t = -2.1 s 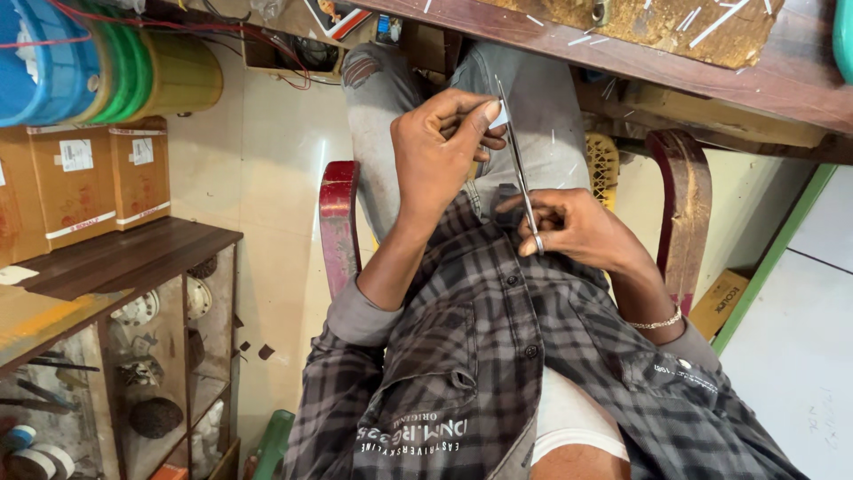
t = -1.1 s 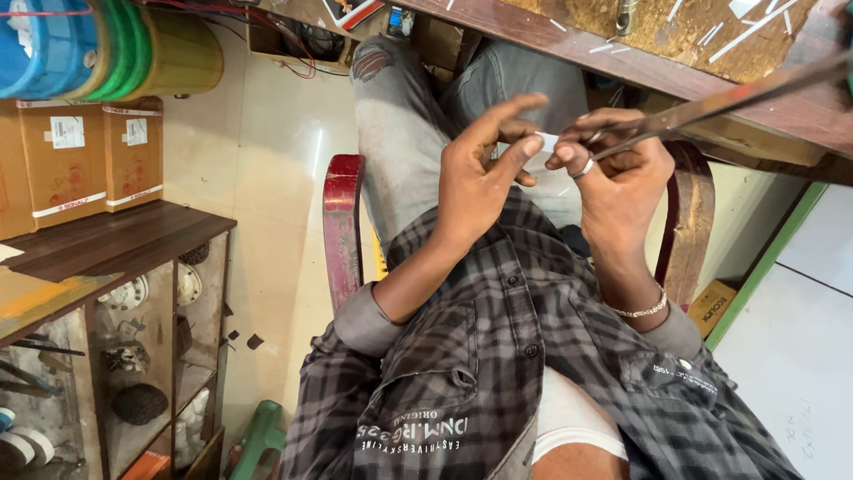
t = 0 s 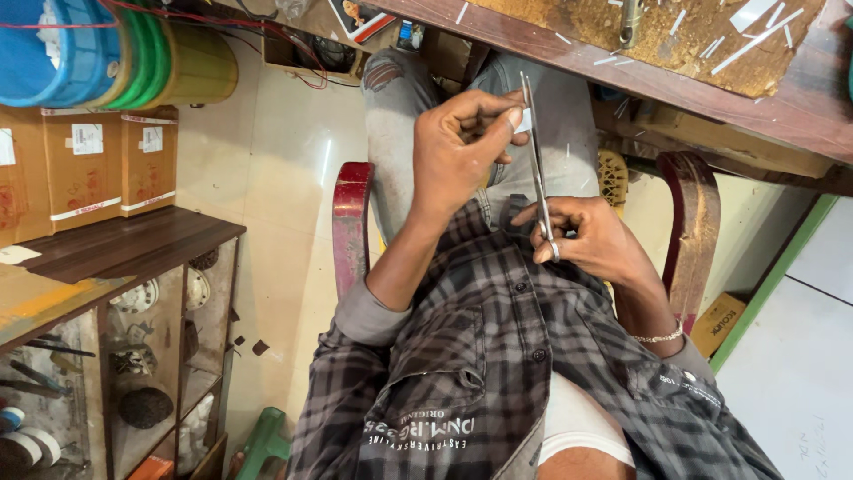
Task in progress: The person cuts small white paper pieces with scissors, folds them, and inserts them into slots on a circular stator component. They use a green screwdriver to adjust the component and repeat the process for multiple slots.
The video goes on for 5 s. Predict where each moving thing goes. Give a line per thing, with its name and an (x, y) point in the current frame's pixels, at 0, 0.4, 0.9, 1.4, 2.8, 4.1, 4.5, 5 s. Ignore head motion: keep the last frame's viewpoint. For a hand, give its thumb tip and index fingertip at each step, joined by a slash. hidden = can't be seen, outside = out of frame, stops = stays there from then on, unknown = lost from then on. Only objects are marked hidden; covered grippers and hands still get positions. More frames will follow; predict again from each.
steel scissors: (538, 171) (716, 125) outside stops
small white paper piece: (522, 121) (488, 96) (498, 152) (515, 143) (515, 149) (517, 146) (524, 165) (531, 154)
left hand: (512, 113)/(519, 109) (477, 103)/(479, 101) (484, 149)/(491, 142) (504, 141)/(500, 138) (504, 151)/(510, 144) (509, 152)/(508, 142) (516, 164)/(515, 161) (514, 156)/(515, 148)
right hand: (522, 259)/(512, 221) (668, 191)/(663, 163) outside (524, 148)/(528, 128) (521, 148)/(533, 145) (524, 150)/(536, 142) (526, 165)/(542, 158) (536, 151)/(544, 139)

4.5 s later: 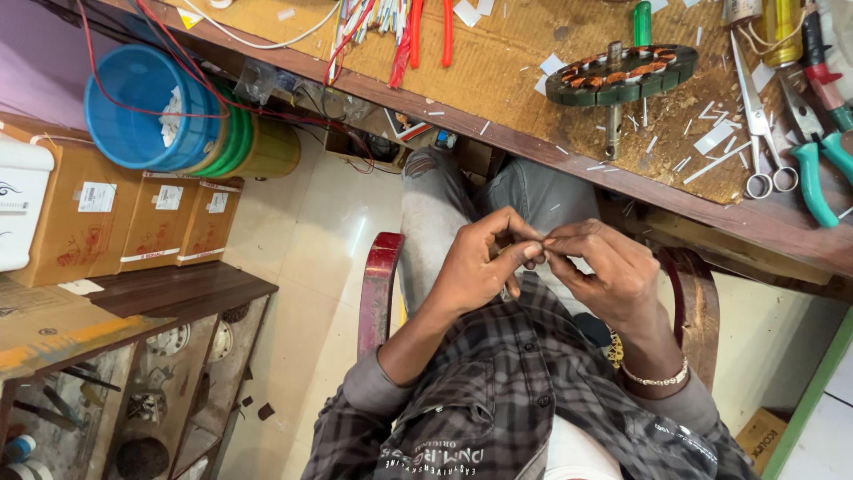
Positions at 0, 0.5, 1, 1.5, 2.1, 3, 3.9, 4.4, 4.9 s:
small white paper piece: (544, 247) (550, 237) (556, 230) (583, 260) (603, 228) (637, 174) (662, 119) (650, 118) (623, 137)
circular stator with copper coils and shaft: (620, 75) (620, 75) (620, 75) (620, 75) (620, 75) (612, 80) (637, 67) (643, 57) (621, 80)
left hand: (537, 245)/(537, 243) (536, 238)/(537, 231) (551, 234)/(550, 215) (573, 270)/(585, 242) (582, 168)/(575, 88) (589, 107)/(588, 63) (618, 90)/(636, 52) (617, 88)/(651, 25) (610, 108)/(644, 38)
right hand: (546, 246)/(558, 242) (554, 236)/(561, 227) (561, 235)/(569, 224) (591, 256)/(590, 255) outside (644, 161)/(658, 166) (682, 97)/(697, 102) (657, 100)/(679, 102) (627, 119)/(645, 124)

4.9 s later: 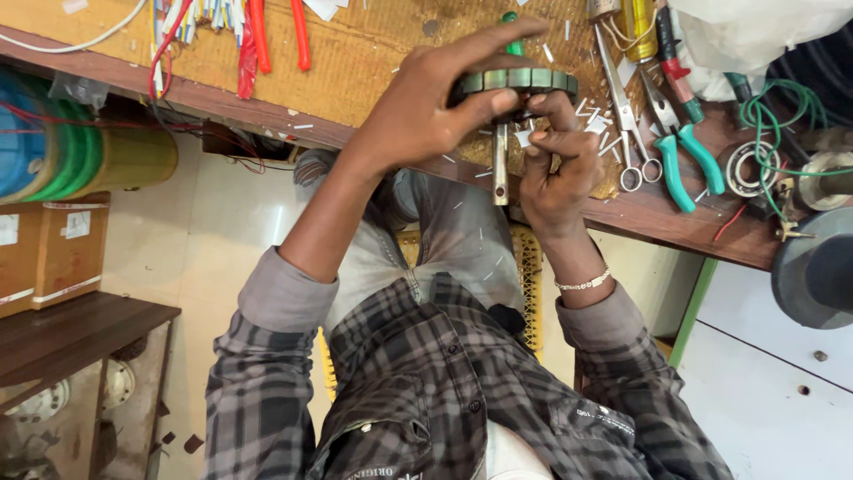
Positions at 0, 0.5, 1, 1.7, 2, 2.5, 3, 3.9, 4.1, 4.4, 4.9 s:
small white paper piece: (525, 137) (524, 145) (561, 82) (553, 79) (542, 83) (529, 78) (517, 79) (503, 108) hidden hidden hidden
circular stator with copper coils and shaft: (514, 87) (519, 86) (533, 71) (531, 66) (529, 68) (526, 67) (513, 69) (497, 96) (482, 89) (488, 83) (492, 55)
left hand: (509, 108)/(533, 33) (511, 113)/(526, 72) (528, 101)/(523, 65) (528, 93)/(531, 56) (527, 96)/(524, 60) (523, 97)/(512, 70) (508, 95)/(502, 69) (480, 101)/(502, 60) (482, 135)/(480, 59) (508, 120)/(478, 64) (509, 109)/(484, 62)
right hand: (526, 118)/(545, 123) (528, 130)/(551, 129) (573, 78)/(588, 81) (563, 83)/(574, 69) (560, 83)/(560, 82) (556, 88)/(543, 84) (528, 88)/(520, 81) (493, 112)/(526, 41) (490, 108)/(519, 46) (496, 105)/(520, 53) (506, 93)/(528, 57)

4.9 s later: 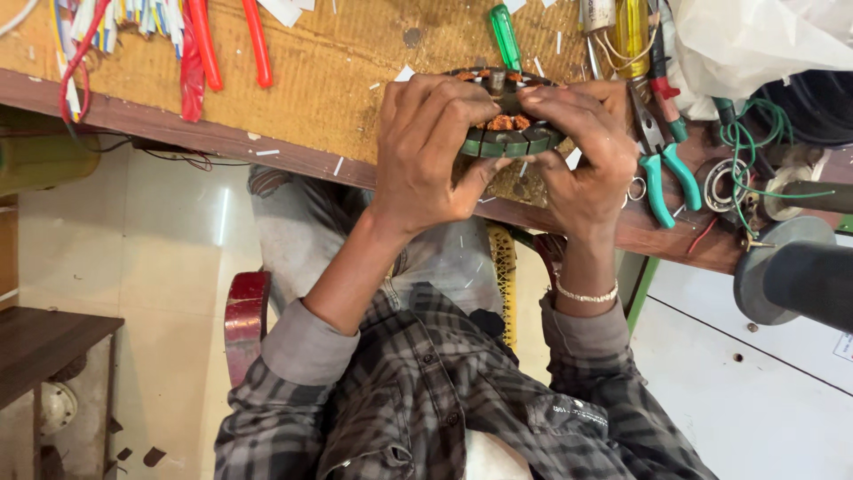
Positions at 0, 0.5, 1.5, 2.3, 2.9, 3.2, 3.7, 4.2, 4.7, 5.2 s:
circular stator with copper coils and shaft: (504, 113) (502, 108) (511, 104) (516, 131) (511, 110) (500, 121) (498, 121) (487, 127) (488, 127) (495, 125)
green screwdriver: (505, 37) (505, 37) (505, 37) (505, 37) (618, 53) (672, 172) (616, 206) (595, 190) (581, 198) (616, 215)
left hand: (513, 157)/(490, 111) (518, 150)/(499, 104) (502, 145)/(496, 102) (482, 154)/(496, 128) (487, 159)/(496, 107) (491, 149)/(500, 114) (495, 154)/(501, 114) (495, 155)/(498, 115) (497, 149)/(507, 108) (492, 155)/(508, 105)
right hand: (513, 143)/(534, 100) (525, 141)/(536, 103) (542, 138)/(546, 98) (552, 55)/(554, 23) (613, 84)/(635, 30) (664, 176)/(709, 152) (594, 212)/(655, 213) (563, 196)/(619, 182) (545, 198)/(566, 179) (586, 207)/(603, 191)

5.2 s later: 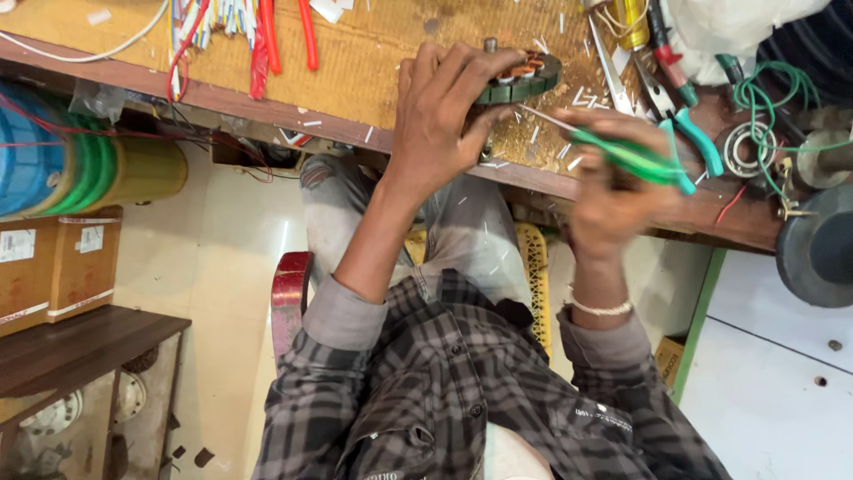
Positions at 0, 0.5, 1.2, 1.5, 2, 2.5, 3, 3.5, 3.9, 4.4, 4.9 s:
small white paper piece: hidden hidden (522, 89) (521, 80) (515, 81) (504, 83) (508, 88) (516, 78) (511, 86) (498, 91) hidden
green screwdriver: (621, 153) (735, 83) (682, 84) (656, 87) (622, 80) (611, 84) (624, 80) (632, 75) (629, 81) (642, 74) (725, 63)
left hand: (503, 109)/(513, 52) (506, 117)/(522, 58) (498, 112)/(512, 66) (500, 113)/(524, 47) (498, 105)/(523, 55) (487, 115)/(506, 56) (495, 118)/(493, 69) (493, 110)/(504, 58) (488, 111)/(496, 65) (463, 116)/(485, 67) (479, 114)/(511, 69)
right hand: (587, 135)/(602, 121) (707, 81)/(728, 72) (637, 78)/(669, 57) (604, 85)/(641, 62) (582, 74)/(602, 56) (566, 77)/(590, 62) (583, 81)/(599, 57) (592, 85)/(611, 58) (589, 88)/(608, 66) (618, 83)/(618, 70) (717, 70)/(703, 66)

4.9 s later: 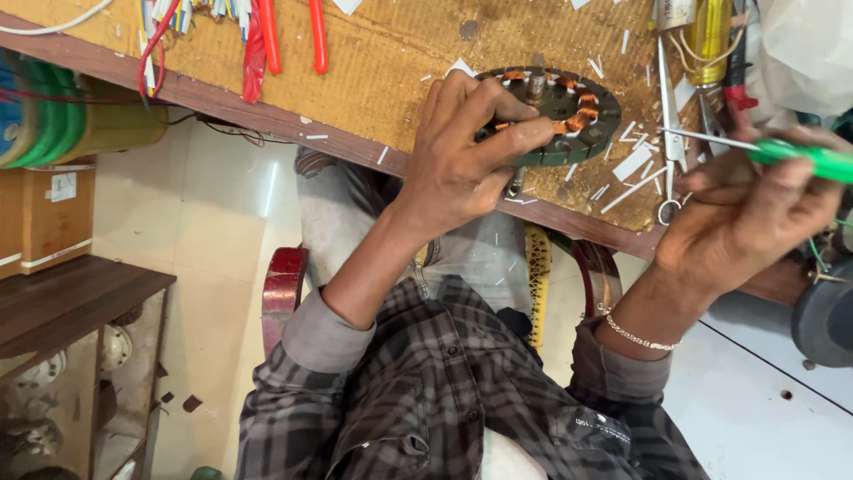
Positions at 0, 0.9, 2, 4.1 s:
circular stator with copper coils and shaft: (544, 115) (548, 144) (541, 120) hidden
green screwdriver: (802, 159) (585, 71) stops
left hand: (505, 155)/(550, 124) (524, 174)/(542, 132) (541, 176)/(580, 145) unknown
right hand: (787, 155)/(769, 139) (682, 111)/(735, 75) (557, 167)/(544, 144) (724, 270)/(738, 251)

